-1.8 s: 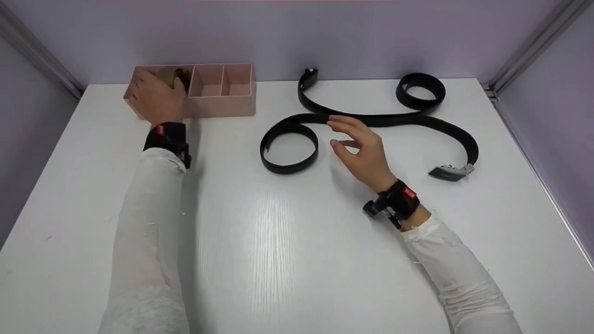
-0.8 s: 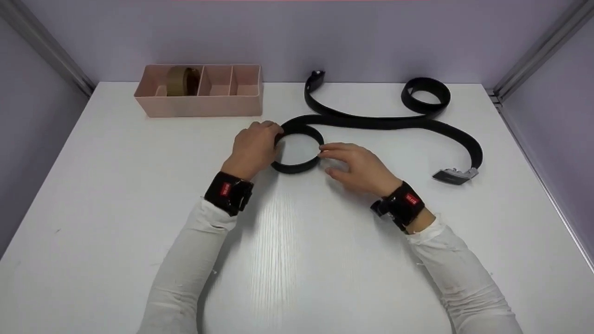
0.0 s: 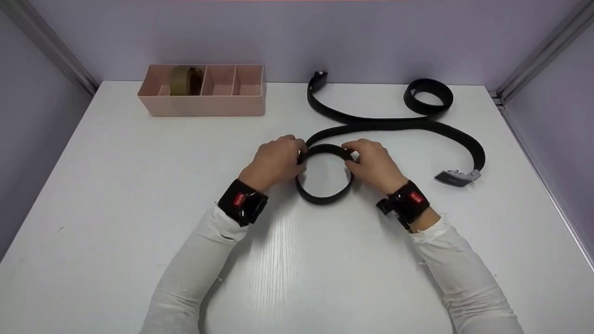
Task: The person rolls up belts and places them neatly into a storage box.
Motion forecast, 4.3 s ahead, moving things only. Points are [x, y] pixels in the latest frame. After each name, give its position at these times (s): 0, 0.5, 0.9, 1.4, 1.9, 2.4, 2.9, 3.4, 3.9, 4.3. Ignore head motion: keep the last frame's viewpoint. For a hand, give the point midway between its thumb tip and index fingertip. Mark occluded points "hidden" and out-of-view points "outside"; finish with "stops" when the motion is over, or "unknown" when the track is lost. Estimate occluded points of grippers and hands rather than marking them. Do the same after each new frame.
left hand: [303, 162] [313, 167] [317, 158] [311, 149] [315, 152] [316, 146] [320, 148] [316, 149] [316, 144] [313, 149]
right hand: [343, 154] [347, 141] [347, 138] [335, 142] [330, 141] [334, 140] [335, 142] [333, 143] [332, 148] [326, 152]

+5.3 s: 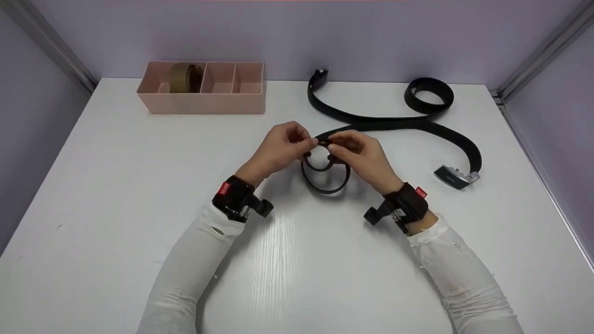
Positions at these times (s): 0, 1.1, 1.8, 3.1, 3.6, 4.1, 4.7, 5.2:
black belt with silver buckle: [328, 139] [328, 144] [328, 135] [328, 139] [329, 136] [327, 156] [328, 139] [329, 144]
left hand: [311, 142] [314, 155] [307, 139] [312, 142] [309, 139] [315, 159] [312, 138] [314, 148]
right hand: [328, 143] [331, 159] [334, 142] [332, 144] [331, 144] [327, 163] [333, 142] [333, 150]

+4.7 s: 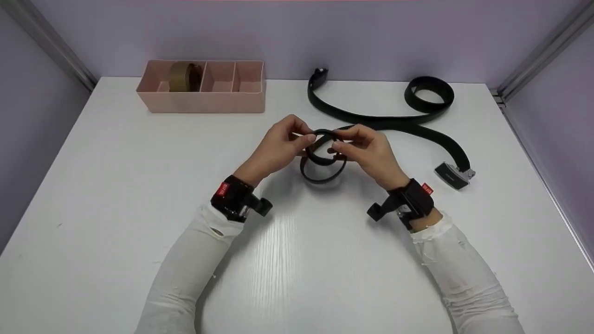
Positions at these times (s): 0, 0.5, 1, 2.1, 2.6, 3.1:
black belt with silver buckle: [328, 136] [329, 142] [327, 152] [328, 151] [328, 150] [328, 136]
left hand: [312, 135] [314, 146] [317, 156] [319, 153] [319, 153] [311, 131]
right hand: [333, 140] [333, 147] [330, 156] [333, 153] [331, 152] [337, 136]

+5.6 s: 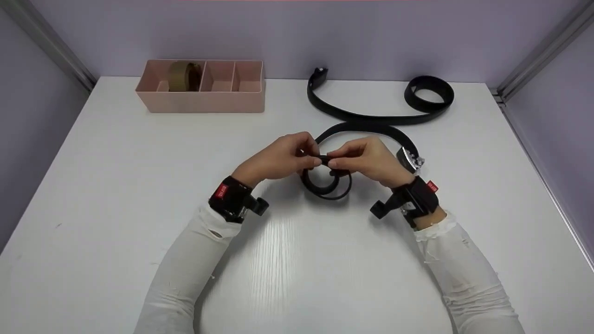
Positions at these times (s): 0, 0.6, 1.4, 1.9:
black belt with silver buckle: [325, 159] [325, 135] [324, 162] [324, 145]
left hand: [318, 158] [308, 134] [316, 162] [315, 145]
right hand: [328, 160] [334, 139] [328, 163] [333, 145]

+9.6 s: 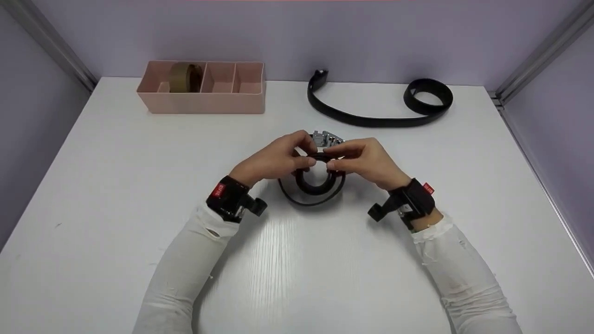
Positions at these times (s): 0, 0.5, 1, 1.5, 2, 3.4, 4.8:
left hand: [314, 157] [309, 139] [312, 149] [314, 157] [309, 137] [313, 144] [317, 161]
right hand: [325, 158] [330, 143] [327, 151] [324, 159] [328, 143] [327, 149] [325, 161]

